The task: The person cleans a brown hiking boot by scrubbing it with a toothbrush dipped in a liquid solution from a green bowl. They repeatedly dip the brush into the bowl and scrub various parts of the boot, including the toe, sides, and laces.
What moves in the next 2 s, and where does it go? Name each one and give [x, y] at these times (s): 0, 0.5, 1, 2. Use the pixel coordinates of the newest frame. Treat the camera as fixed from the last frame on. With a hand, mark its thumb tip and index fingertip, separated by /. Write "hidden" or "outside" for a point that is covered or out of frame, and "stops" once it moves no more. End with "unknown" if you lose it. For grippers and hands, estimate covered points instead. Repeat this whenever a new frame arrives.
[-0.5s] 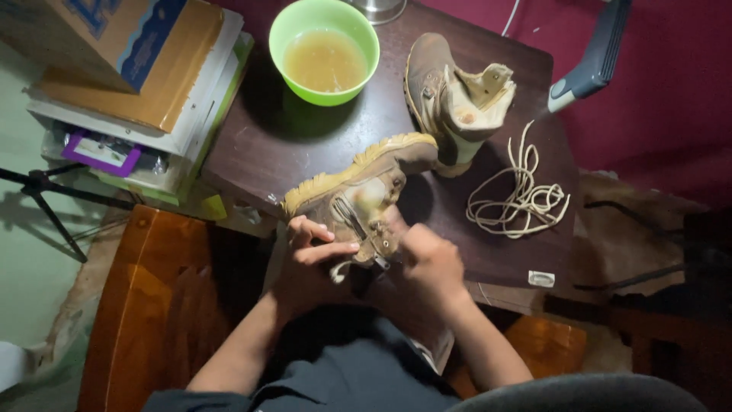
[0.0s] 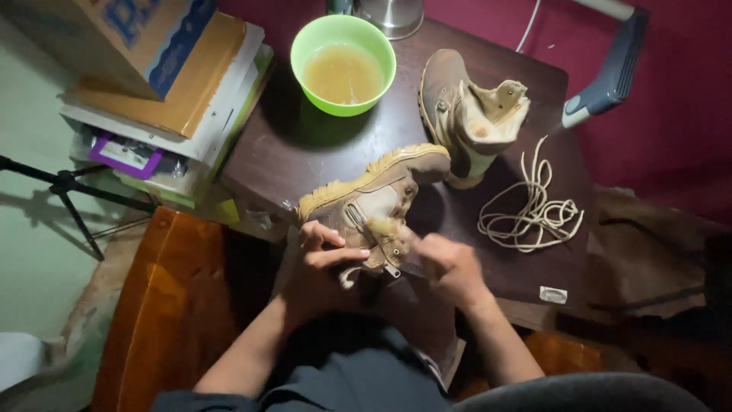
yellow toothbrush: [398, 236] [387, 236] [389, 245] [451, 198]
right hand: [427, 258]/[403, 241] [418, 268]/[393, 228] [420, 266]/[395, 235] [464, 230]/[459, 201]

